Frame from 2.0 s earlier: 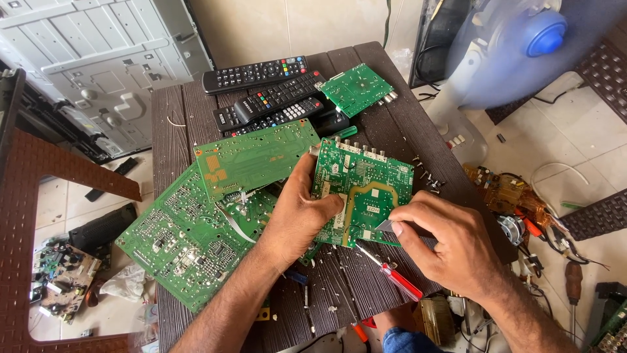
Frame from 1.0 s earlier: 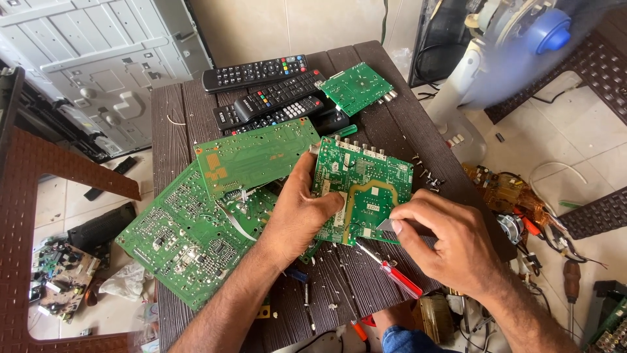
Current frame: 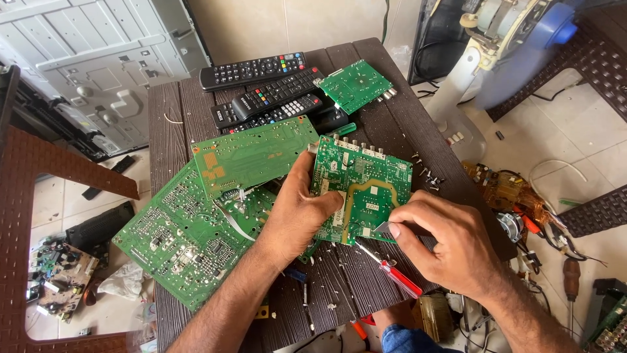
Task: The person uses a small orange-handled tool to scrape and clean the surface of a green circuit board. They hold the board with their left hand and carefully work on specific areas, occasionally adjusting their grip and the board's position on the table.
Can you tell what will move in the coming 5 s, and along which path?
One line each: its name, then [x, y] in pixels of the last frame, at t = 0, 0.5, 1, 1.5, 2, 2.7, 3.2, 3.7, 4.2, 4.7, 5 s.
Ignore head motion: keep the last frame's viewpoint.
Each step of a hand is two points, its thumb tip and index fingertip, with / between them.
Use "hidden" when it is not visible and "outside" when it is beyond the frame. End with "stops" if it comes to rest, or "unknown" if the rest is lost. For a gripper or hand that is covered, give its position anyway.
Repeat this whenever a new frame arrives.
left hand: [339, 195]/[319, 145] [340, 194]/[337, 148] [339, 194]/[341, 150] [341, 194]/[322, 146] [342, 195]/[312, 148] [340, 196]/[325, 148] [341, 196]/[334, 146] [341, 195]/[334, 148] [341, 194]/[328, 145] [340, 196]/[311, 147] [339, 195]/[335, 148]

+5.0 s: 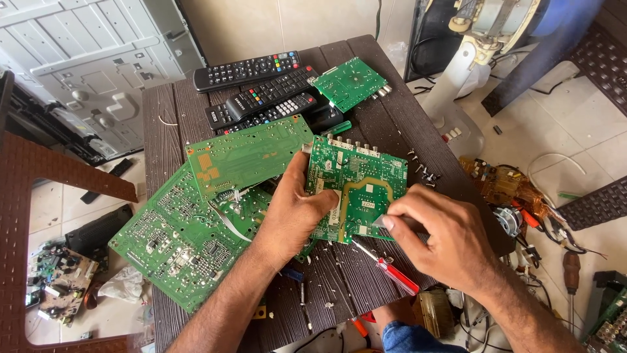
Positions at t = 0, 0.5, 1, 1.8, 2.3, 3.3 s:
left hand: [335, 193]/[330, 146] [336, 193]/[328, 148] [336, 194]/[318, 148] [337, 193]/[320, 147] [338, 193]/[312, 148] [334, 195]/[336, 156]

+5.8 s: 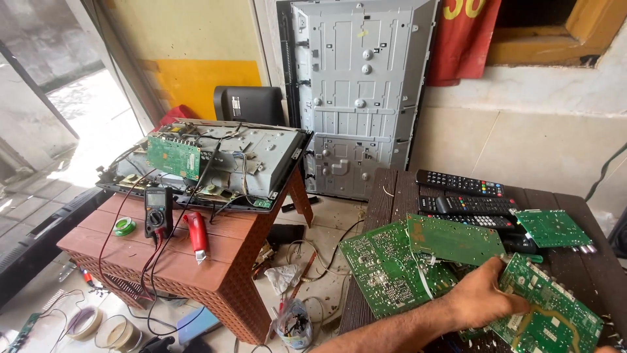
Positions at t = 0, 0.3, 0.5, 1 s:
green circuit board with tan stripe and connectors: [541, 312] [549, 309] [553, 292] [583, 303]
left hand: [532, 308]/[507, 256] [529, 305]/[510, 255] [531, 291]/[528, 236] [533, 312]/[570, 272]

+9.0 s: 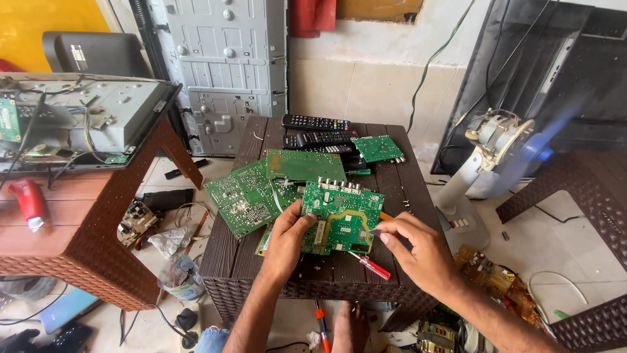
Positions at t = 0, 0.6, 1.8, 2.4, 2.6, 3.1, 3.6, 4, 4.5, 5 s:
gray metal cutter blade: [392, 238] [387, 232] [392, 232] [399, 234] [399, 235] [391, 243] [389, 245] [386, 248] [386, 246] [414, 236]
right hand: [384, 237]/[378, 231] [385, 230]/[378, 228] [388, 229]/[380, 229] [394, 230]/[386, 230] [394, 234]/[385, 233] [388, 239]/[380, 236] [385, 242]/[379, 237] [382, 244]/[376, 242] [384, 243]/[378, 240] [409, 234]/[404, 226]

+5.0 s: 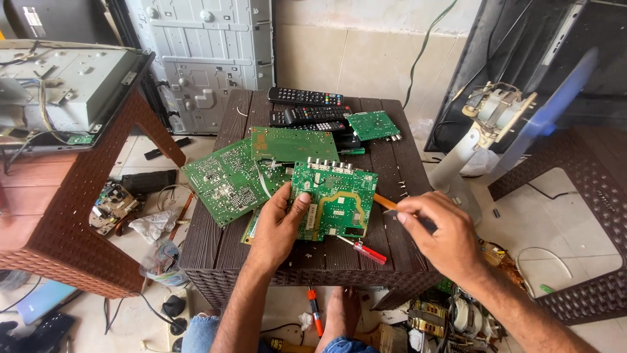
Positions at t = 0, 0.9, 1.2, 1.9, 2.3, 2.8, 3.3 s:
green circuit board with tan stripe and connectors: [332, 200] [331, 202] [329, 213] [336, 227] [327, 212] [327, 204] [318, 201]
left hand: [294, 196]/[299, 187] [297, 198]/[302, 186] [301, 199]/[310, 199] [305, 205]/[309, 221] [298, 195]/[306, 203] [298, 191]/[299, 186] [297, 189]/[283, 202]
right hand: [404, 218]/[399, 209] [433, 224]/[416, 215] [403, 254]/[384, 261] outside outside outside outside

